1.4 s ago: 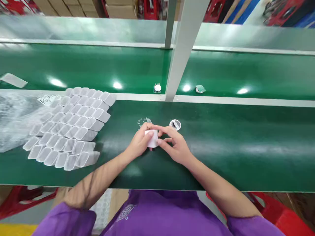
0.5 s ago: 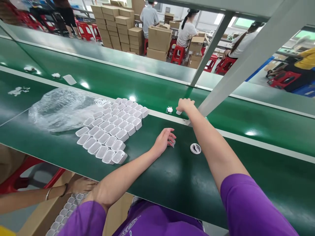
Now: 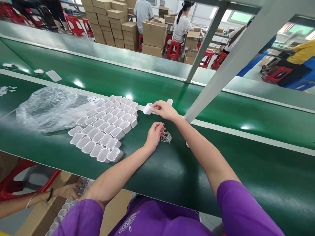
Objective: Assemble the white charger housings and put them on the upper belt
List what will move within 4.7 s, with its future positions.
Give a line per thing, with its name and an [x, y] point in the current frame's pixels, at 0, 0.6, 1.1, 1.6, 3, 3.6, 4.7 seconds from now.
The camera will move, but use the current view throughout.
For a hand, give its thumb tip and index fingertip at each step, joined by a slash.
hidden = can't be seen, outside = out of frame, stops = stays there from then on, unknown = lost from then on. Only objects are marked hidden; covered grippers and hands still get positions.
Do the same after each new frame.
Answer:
white charger housing: [148, 109] [159, 120] [161, 122] [177, 140] [176, 147] [177, 154] [175, 156]
left hand: [163, 122]/[163, 125] [161, 119]/[159, 118] [163, 121]/[161, 120] [180, 140]/[176, 137] [180, 150]/[177, 147] [179, 147]/[180, 146] [182, 151]/[178, 151]
right hand: [152, 110]/[152, 110] [174, 134]/[170, 134] [172, 134]/[170, 137] [191, 140]/[188, 141] [187, 150]/[184, 146] [186, 147]/[181, 144] [184, 151]/[180, 150]

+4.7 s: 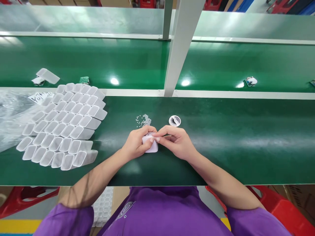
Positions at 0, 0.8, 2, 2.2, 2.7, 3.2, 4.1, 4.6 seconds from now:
white charger housing: [151, 144] [151, 135] [150, 139] [150, 139] [150, 140] [150, 141] stops
left hand: [156, 137]/[156, 135] [154, 131]/[155, 128] [153, 134]/[155, 132] [152, 135]/[155, 131] [153, 136]/[155, 131] [153, 137]/[155, 133] stops

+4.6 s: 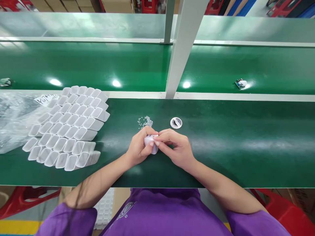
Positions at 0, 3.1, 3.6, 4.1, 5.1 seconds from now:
white charger housing: [152, 144] [151, 77] stops

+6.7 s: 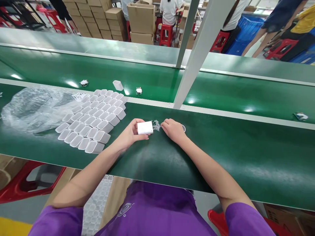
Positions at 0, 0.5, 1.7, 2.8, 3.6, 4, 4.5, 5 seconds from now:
white charger housing: [145, 128] [151, 123] [162, 130] [161, 133] [159, 135] [160, 136] [159, 136] [155, 127]
left hand: [150, 137]/[144, 123] [156, 128]/[150, 119] [165, 139]/[156, 130] [166, 143]/[155, 134] [165, 144]/[154, 138] [165, 147]/[156, 140] [164, 145]/[154, 139] [156, 133]/[157, 118]
right hand: [162, 125]/[162, 127] [162, 125]/[162, 128] [172, 133]/[166, 131] [169, 133]/[165, 131] [168, 134]/[164, 131] [168, 134]/[166, 134] [166, 137]/[163, 135] [161, 139]/[158, 126]

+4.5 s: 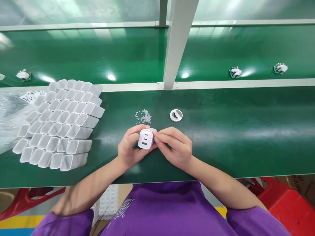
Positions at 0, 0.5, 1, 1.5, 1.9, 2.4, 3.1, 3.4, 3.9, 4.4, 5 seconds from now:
white charger housing: [146, 139] [138, 127] [131, 129] [131, 131] [136, 138] [142, 143] [142, 144] [141, 139] [142, 139] [145, 144] [144, 153]
round white and black cap: [176, 115] [176, 115] [176, 115] [176, 115] [176, 115] [176, 115] [176, 115] [176, 115] [167, 130] [164, 138] [164, 148]
left hand: [157, 144]/[142, 142] [144, 131]/[140, 111] [140, 128]/[141, 116] [140, 128]/[143, 119] [142, 130]/[149, 126] [150, 139]/[155, 132] [151, 138]/[155, 134] [146, 129]/[152, 126] [151, 137]/[150, 122] [152, 141]/[151, 131] [153, 152]/[153, 144]
right hand: [156, 138]/[150, 137] [152, 139]/[143, 123] [148, 148]/[139, 127] [149, 148]/[139, 128] [153, 140]/[144, 131] [149, 141]/[148, 138] [150, 141]/[148, 140] [172, 115]/[175, 106] [160, 130]/[165, 125] [158, 137]/[156, 129] [159, 146]/[156, 142]

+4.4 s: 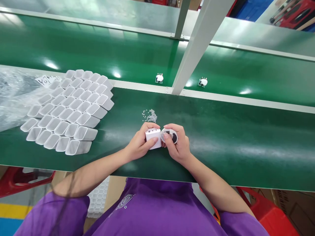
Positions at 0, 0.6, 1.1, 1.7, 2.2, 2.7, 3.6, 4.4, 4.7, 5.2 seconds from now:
white charger housing: [154, 138] [156, 144] [157, 140] [141, 137] [134, 104] [139, 69] [90, 63] stops
white charger housing: [104, 91] [104, 91] [104, 91] [104, 91] [104, 91] [104, 91] [134, 106] [139, 109] [145, 114] [154, 133]
round white and black cap: [169, 136] [169, 146] [171, 134] [180, 123] stops
left hand: [158, 138]/[157, 129] [157, 148]/[160, 140] [158, 140]/[159, 132] [152, 127]/[148, 124] [128, 103]/[136, 102] [141, 109]/[145, 115] [131, 105]/[124, 93] [134, 104]/[130, 105] [140, 112]/[136, 113] [158, 139]/[158, 128]
right hand: [164, 134]/[164, 127] [164, 143]/[162, 138] [166, 132]/[164, 126] [175, 120]/[172, 114] [141, 109]/[137, 95] [138, 73]/[132, 63] [152, 106]/[148, 106] [154, 109]/[153, 112] [155, 132]/[153, 133] [165, 129]/[161, 129]

